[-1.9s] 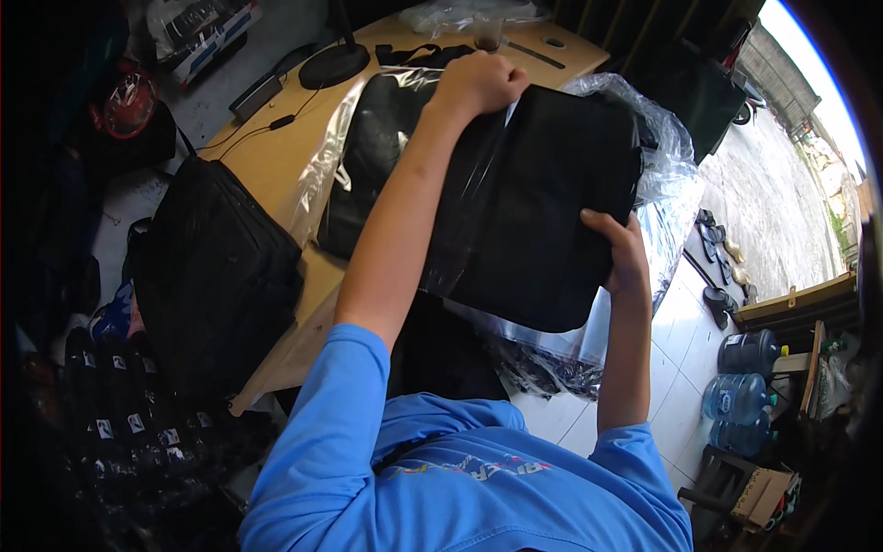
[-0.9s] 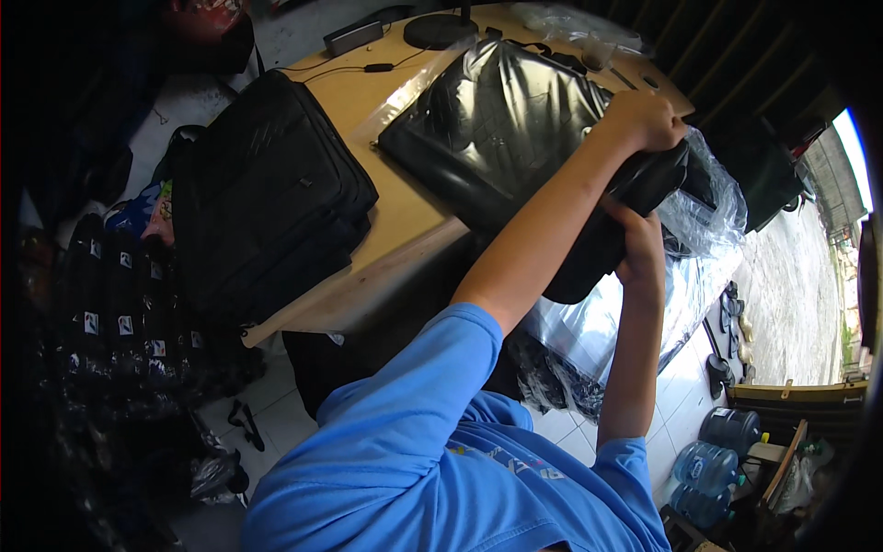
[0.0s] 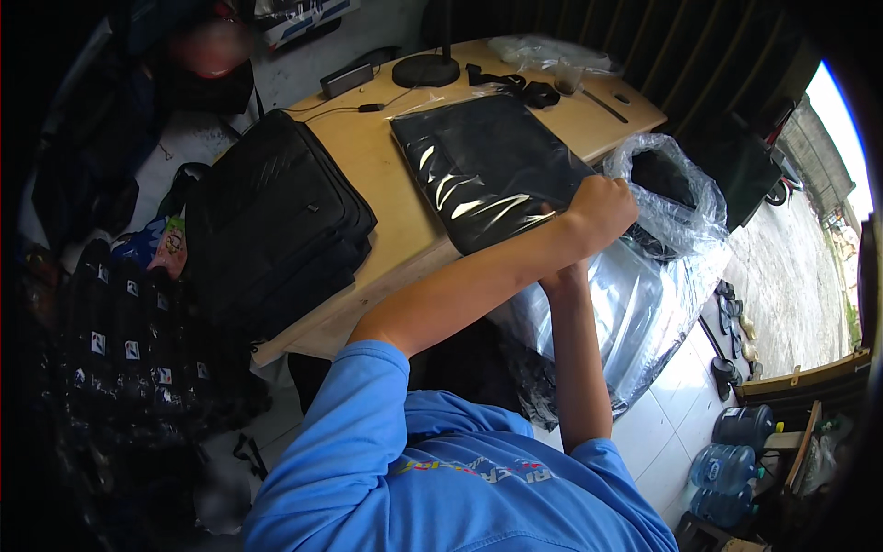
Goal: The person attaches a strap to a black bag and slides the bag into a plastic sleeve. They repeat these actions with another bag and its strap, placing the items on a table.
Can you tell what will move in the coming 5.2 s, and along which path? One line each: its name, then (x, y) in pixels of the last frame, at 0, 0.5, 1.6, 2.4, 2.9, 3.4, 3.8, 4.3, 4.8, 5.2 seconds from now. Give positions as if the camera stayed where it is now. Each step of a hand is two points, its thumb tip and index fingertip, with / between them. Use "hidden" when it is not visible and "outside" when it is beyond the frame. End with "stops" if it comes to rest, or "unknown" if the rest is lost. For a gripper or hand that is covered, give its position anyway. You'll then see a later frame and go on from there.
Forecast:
black laptop bag: (497, 170) (503, 168) (466, 176) (460, 169) (457, 169) (457, 170) (451, 171) (446, 178) stops
clear plastic sleeve: (499, 174) (513, 179) (483, 191) (482, 189) (479, 191) (469, 194) (462, 198) (459, 204) stops
left hand: (611, 210)/(611, 203) (646, 242)/(651, 220) (628, 242)/(628, 236) (626, 241)/(626, 236) (628, 243)/(625, 243) (500, 288)/(500, 241) (429, 310)/(431, 283) (410, 306)/(413, 281) stops
right hand: (567, 213)/(553, 202) (534, 185)/(539, 172) (519, 199)/(514, 198) (520, 192)/(508, 197) (519, 200)/(510, 194) (508, 192)/(500, 195) (491, 195)/(481, 197) (588, 260)/(605, 245) (597, 253)/(601, 259) (600, 258)/(603, 268)

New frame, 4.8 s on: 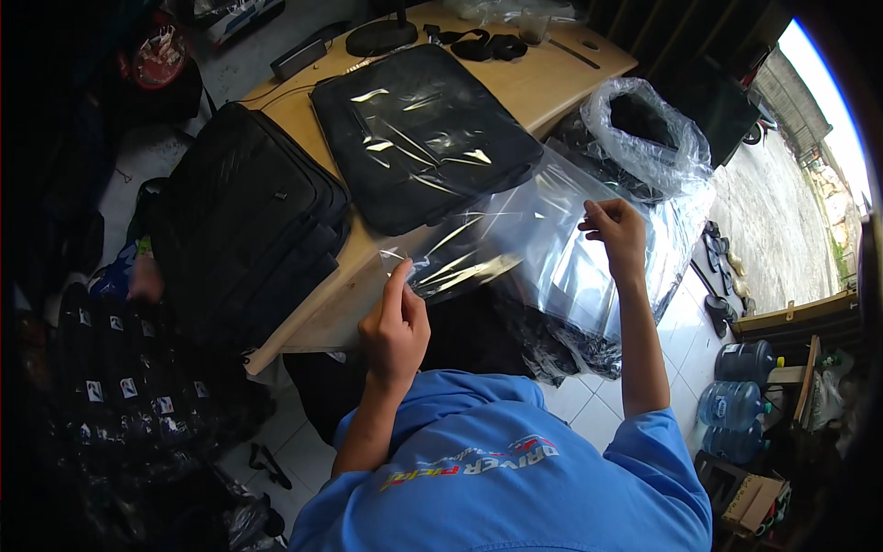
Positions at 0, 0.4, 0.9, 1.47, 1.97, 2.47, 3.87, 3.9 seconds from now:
left hand: (403, 285)/(407, 260) (400, 285)/(400, 259) (402, 294)/(404, 264) (435, 296)/(436, 271) (479, 252)/(491, 222) (502, 273)/(512, 250) (421, 200)/(434, 196) (422, 194)/(433, 193)
right hand: (589, 202)/(592, 207) (592, 206)/(596, 217) (593, 224)/(591, 208) (497, 267)/(495, 246) (481, 266)/(474, 244) (462, 217)/(448, 187) (539, 154)/(526, 144) (538, 153)/(526, 141)

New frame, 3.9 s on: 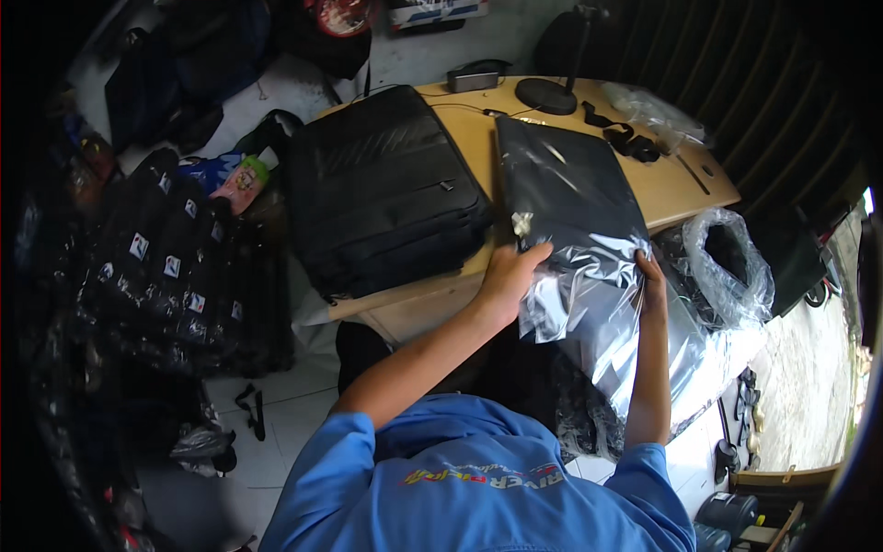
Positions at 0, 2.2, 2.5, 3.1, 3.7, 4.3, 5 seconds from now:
black laptop bag: (571, 196) (337, 517) (324, 518) hidden hidden hidden hidden
clear plastic sleeve: (575, 222) (340, 516) (326, 517) hidden hidden hidden hidden
black laptop bag: (385, 171) (385, 171) (385, 171) (376, 176) (477, 183) (581, 202) (600, 206)
black shoulder strap: (625, 137) (625, 137) (625, 137) (625, 137) (625, 137) (625, 137) (696, 66)
left hand: (549, 239)/(554, 243) (363, 511)/(367, 519) (304, 446)/(300, 442) (322, 270)/(318, 267) (349, 212)/(344, 212) (493, 266)/(492, 264) (489, 222)/(499, 205)
right hand: (637, 246)/(630, 233) (375, 168)/(384, 143) (392, 225)/(382, 200) (390, 250)/(392, 228) (628, 215)/(631, 198) (655, 175)/(654, 165) outside

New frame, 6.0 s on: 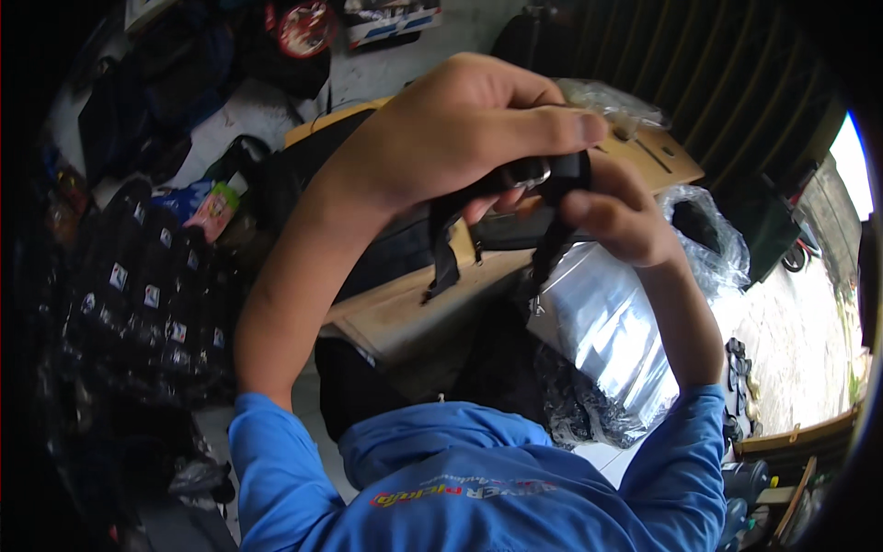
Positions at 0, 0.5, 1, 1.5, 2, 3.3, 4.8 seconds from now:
black shoulder strap: (552, 179) (462, 150) (429, 147) (499, 179) (533, 210) (441, 213) (581, 307)
left hand: (591, 120)/(558, 159) (416, 56)/(445, 74) (444, 172)/(420, 91) (536, 228)/(527, 180) (444, 266)/(454, 197) (475, 275)/(423, 152) (566, 267)/(572, 239)
right hand: (569, 201)/(520, 179) (499, 88)/(444, 58) (444, 153)/(395, 76) (525, 143)/(463, 68) (629, 173)/(628, 149) (443, 217)/(412, 133) (577, 315)/(567, 301)

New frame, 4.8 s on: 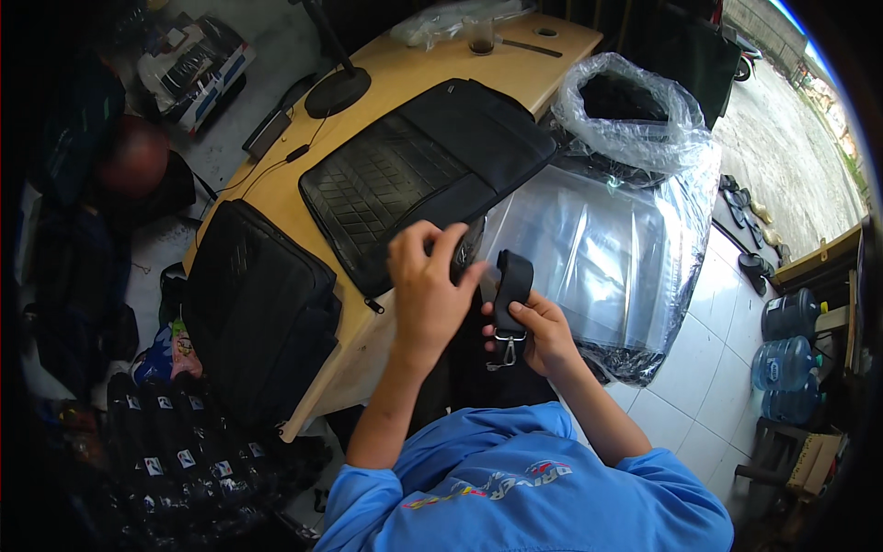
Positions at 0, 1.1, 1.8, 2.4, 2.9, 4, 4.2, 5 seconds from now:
clear plastic sleeve: hidden hidden hidden hidden hidden (568, 250) (571, 252) (542, 156)
left hand: (474, 258)/(461, 225) (402, 186)/(400, 181) (529, 120)/(531, 110) (527, 120)/(538, 109) (503, 187)/(518, 162) (524, 297)/(538, 276) (523, 287)/(535, 278) (408, 42)/(399, 41)
right hand: (517, 297)/(500, 284) (419, 148)/(418, 132) (553, 142)/(542, 131) (527, 198)/(528, 190) (448, 279)/(451, 265) (565, 292)/(573, 280) (567, 286)/(573, 277) (708, 194)/(707, 179)

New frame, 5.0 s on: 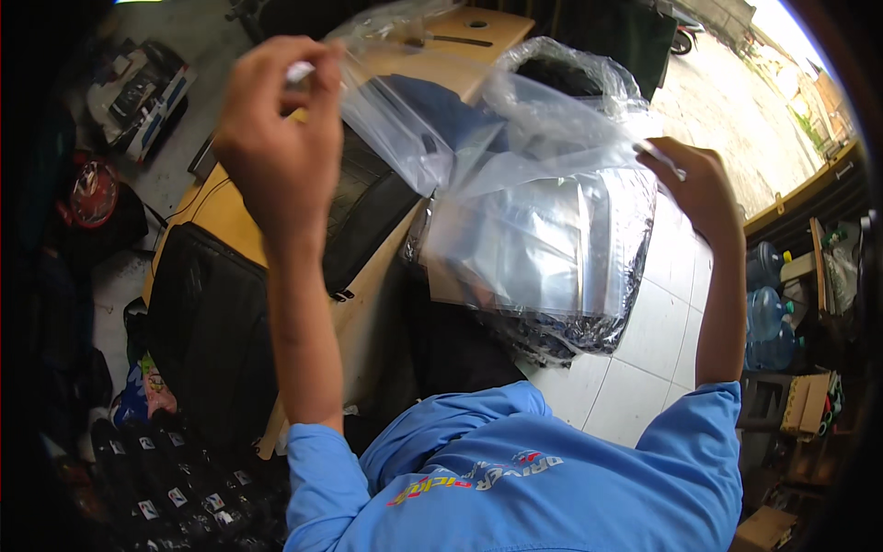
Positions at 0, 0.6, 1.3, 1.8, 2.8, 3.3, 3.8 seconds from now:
clear plastic sleeve: (476, 138) (312, 116) (318, 180) (314, 173) (349, 175) (357, 167) (333, 171)
left hand: (337, 42)/(328, 42) outside (334, 213)/(325, 168) (319, 172)/(311, 174) (307, 147)/(304, 144) (350, 234)/(366, 197) (326, 185)/(322, 184)
right hand: (648, 157)/(646, 143) (389, 83)/(370, 85) (388, 121)/(379, 124) (416, 138)/(400, 142) (428, 208)/(426, 189) (470, 114)/(467, 123) (467, 108)/(463, 108)

